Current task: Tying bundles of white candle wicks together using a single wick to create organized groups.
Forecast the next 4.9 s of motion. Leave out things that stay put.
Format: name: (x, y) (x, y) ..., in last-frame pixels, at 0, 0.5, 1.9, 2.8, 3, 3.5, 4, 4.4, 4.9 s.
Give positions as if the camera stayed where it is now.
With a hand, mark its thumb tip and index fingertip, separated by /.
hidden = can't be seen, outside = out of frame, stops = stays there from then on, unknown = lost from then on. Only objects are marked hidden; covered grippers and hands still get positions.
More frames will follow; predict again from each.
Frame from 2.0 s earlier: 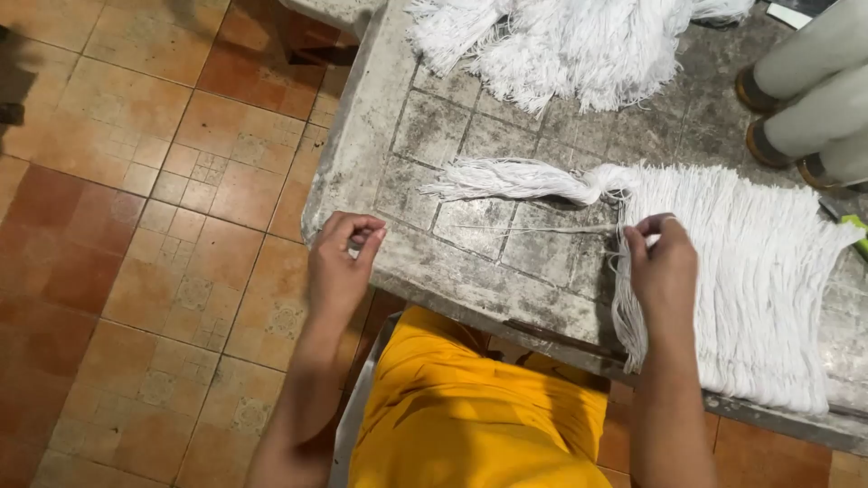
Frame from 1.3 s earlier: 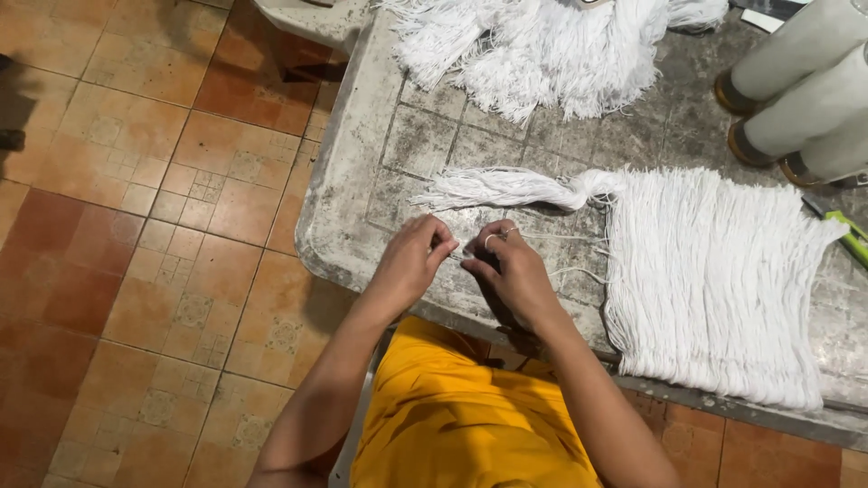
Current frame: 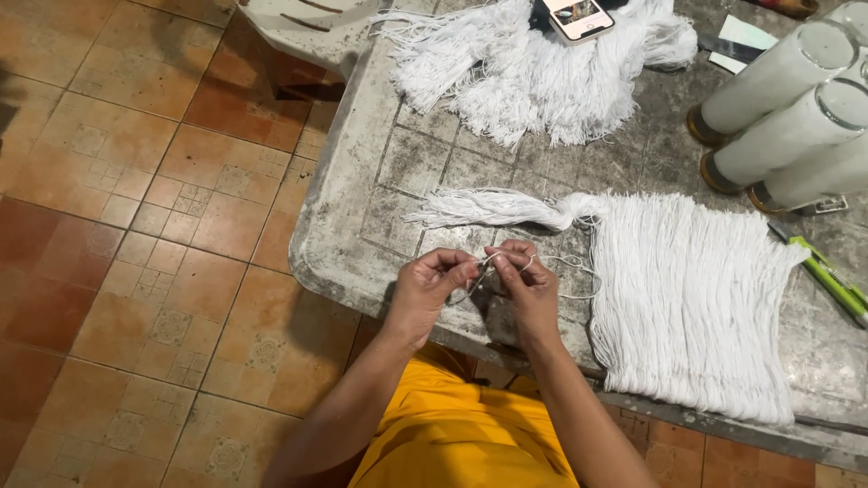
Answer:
loose white wick strands: (494, 259) (507, 269) (509, 269) (509, 275) (588, 271) (585, 266) (513, 269) (511, 279) (526, 291)
left hand: (474, 266)/(471, 259) (495, 281)/(494, 275) (501, 274)/(494, 270) (496, 283)/(490, 268) (450, 260)/(456, 250) (437, 258)/(433, 256) (486, 261)/(486, 260) (510, 293)/(505, 295) (529, 277)/(535, 269)
right hand: (494, 258)/(491, 247) (498, 261)/(491, 254) (506, 266)/(500, 259) (512, 268)/(506, 266) (645, 235)/(651, 234) (631, 249)/(635, 249) (501, 287)/(507, 254) (501, 268)/(497, 257) (530, 285)/(536, 274)

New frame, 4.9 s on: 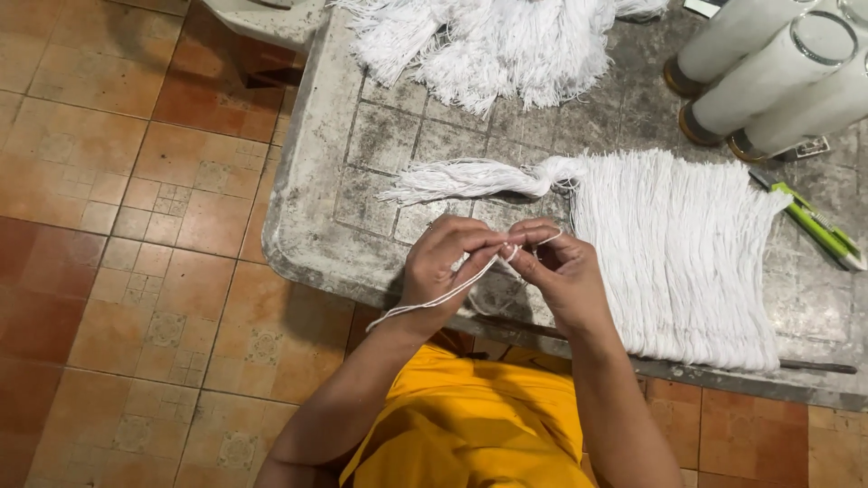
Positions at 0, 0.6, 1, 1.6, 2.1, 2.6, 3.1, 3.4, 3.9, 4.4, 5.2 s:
loose white wick strands: (496, 259) (520, 238) (516, 234) (506, 243) (509, 250) (509, 248) (509, 243) (508, 251) (514, 252) (535, 256) (626, 263)
left hand: (497, 244)/(502, 235) (516, 238)/(508, 236) (517, 241)/(512, 231) (503, 233)/(500, 231) (499, 231)/(493, 236) (498, 231)/(495, 233) (484, 221)/(484, 225) (484, 227)/(484, 232) (494, 239)/(490, 239) (530, 255)/(520, 247) (517, 242)/(521, 266)
right hand: (500, 252)/(506, 241) (518, 235)/(527, 229) (523, 237)/(520, 239) (512, 234)/(507, 236) (547, 231)/(505, 238) (513, 236)/(510, 246) (522, 235)/(510, 239) (506, 245)/(504, 245) (506, 244)/(502, 246) (570, 228)/(528, 199) (733, 238)/(741, 264)

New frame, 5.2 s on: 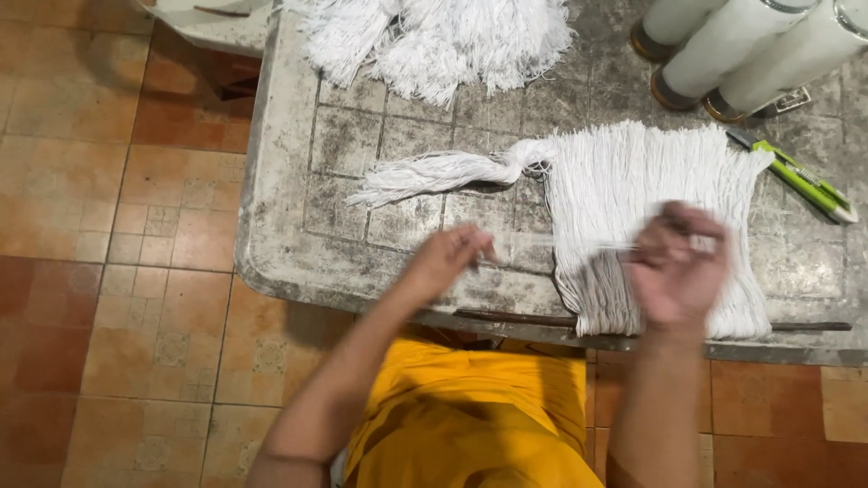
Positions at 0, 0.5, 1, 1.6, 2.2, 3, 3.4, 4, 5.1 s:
loose white wick strands: (597, 245) (586, 232) (514, 217) (505, 229) (529, 345) (452, 252) (441, 252) (457, 247) (464, 275)
twisted bundle of white wicks: (452, 169) (399, 205) (382, 217) (380, 218) (364, 206) stops
left hand: (485, 234)/(493, 258) (420, 229)/(435, 209) (453, 251)/(461, 220) (450, 257)/(454, 225) (477, 234)/(506, 218) (380, 253)/(378, 249) (390, 257)/(391, 247) (419, 237)/(424, 239) (456, 223)/(450, 227)
right hand: (702, 209)/(711, 235) (593, 228)/(589, 239) (480, 236)/(489, 236) (473, 247)/(486, 243) (529, 289)/(531, 281) (430, 265)/(439, 245) (417, 253)/(424, 249) (433, 256)/(441, 248) (457, 297)/(442, 290)

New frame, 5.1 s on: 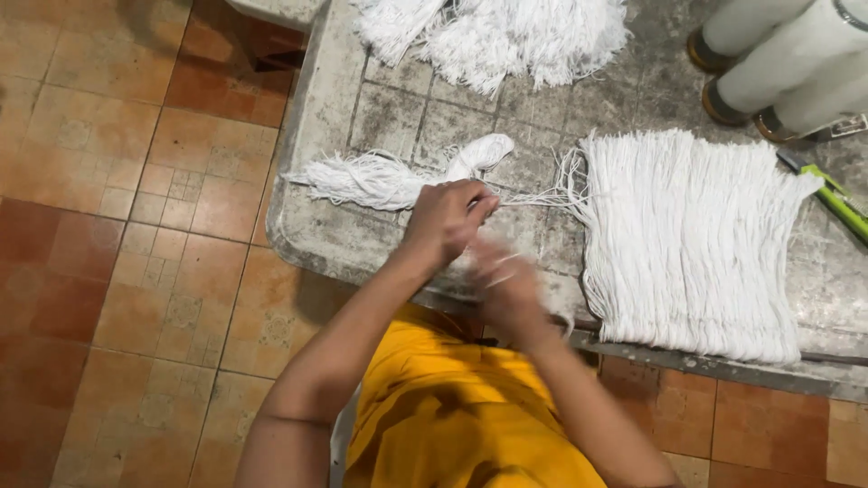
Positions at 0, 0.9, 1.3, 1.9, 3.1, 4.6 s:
loose white wick strands: (496, 264) (447, 309) (533, 236) (524, 232) (566, 247) (533, 242)
left hand: (496, 210)/(488, 214) (519, 184)/(521, 191) (510, 236)/(507, 235) (504, 228)/(498, 225) (544, 275)/(535, 272) (511, 219)/(514, 227)
right hand: (486, 285)/(471, 277) (408, 334)/(415, 339) (510, 243)/(522, 221) (498, 249)/(519, 203) (552, 223)/(565, 216) (536, 239)/(534, 239)

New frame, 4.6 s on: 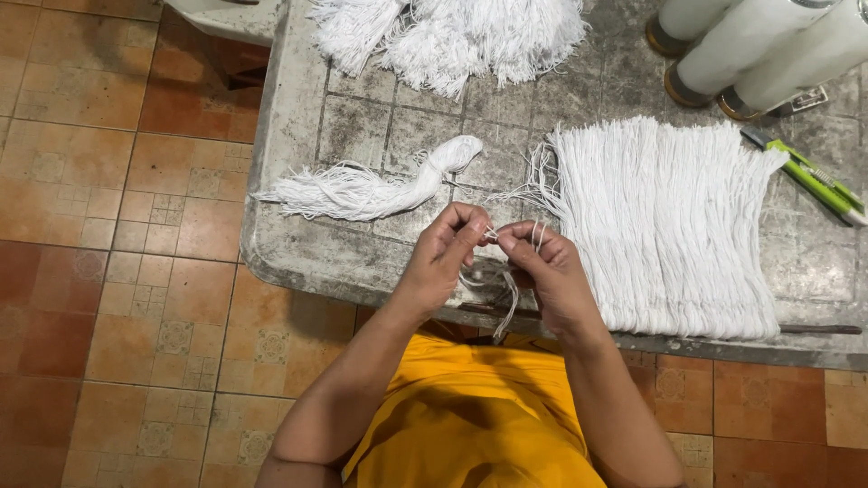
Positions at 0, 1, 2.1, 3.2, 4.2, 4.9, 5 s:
loose white wick strands: (500, 244) (503, 256) (563, 241) (607, 395) (446, 236) (464, 236) (468, 237)
twisted bundle of white wicks: (374, 195) (374, 195) (374, 195) (361, 183) stops
left hand: (477, 223)/(482, 230) (488, 241)/(490, 239) (471, 236)/(485, 248) (415, 186)/(425, 171) (380, 237)/(381, 232) (444, 234)/(442, 222) (447, 234)/(446, 229)
right hand: (503, 241)/(502, 241) (487, 270)/(487, 260) (659, 208)/(642, 202) (614, 361)/(597, 362) (441, 249)/(453, 228) (446, 235)/(457, 225) (450, 238)/(461, 221)

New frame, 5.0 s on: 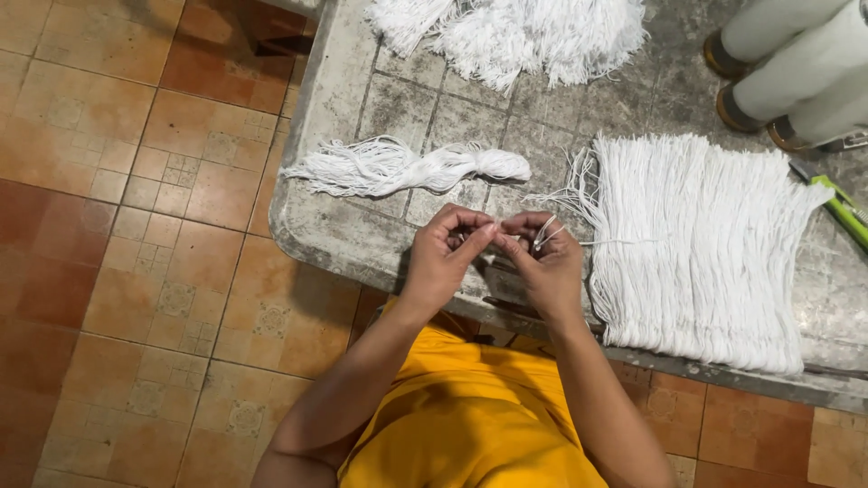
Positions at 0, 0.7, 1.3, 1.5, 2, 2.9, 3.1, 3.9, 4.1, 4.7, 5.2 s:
loose white wick strands: (514, 236) (520, 236) (523, 237) (525, 236) (524, 237) (675, 244) (662, 251) (538, 194) (531, 221) (555, 231) (574, 218)
left hand: (494, 230)/(492, 225) (496, 236)/(493, 233) (503, 246)/(498, 248) (503, 249)/(498, 250) (501, 253)/(497, 249) (419, 203)/(419, 197) (418, 183)/(420, 186) (493, 220)/(499, 224) (526, 254)/(520, 257) (554, 243)/(556, 234) (571, 219)/(560, 215)
right hand: (496, 235)/(509, 219) (507, 238)/(510, 229) (508, 237)/(503, 230) (507, 236)/(503, 233) (511, 233)/(506, 234) (701, 224)/(705, 232) (662, 237)/(660, 241) (523, 210)/(531, 197) (518, 228)/(528, 212) (568, 228)/(571, 221) (572, 228)/(573, 230)

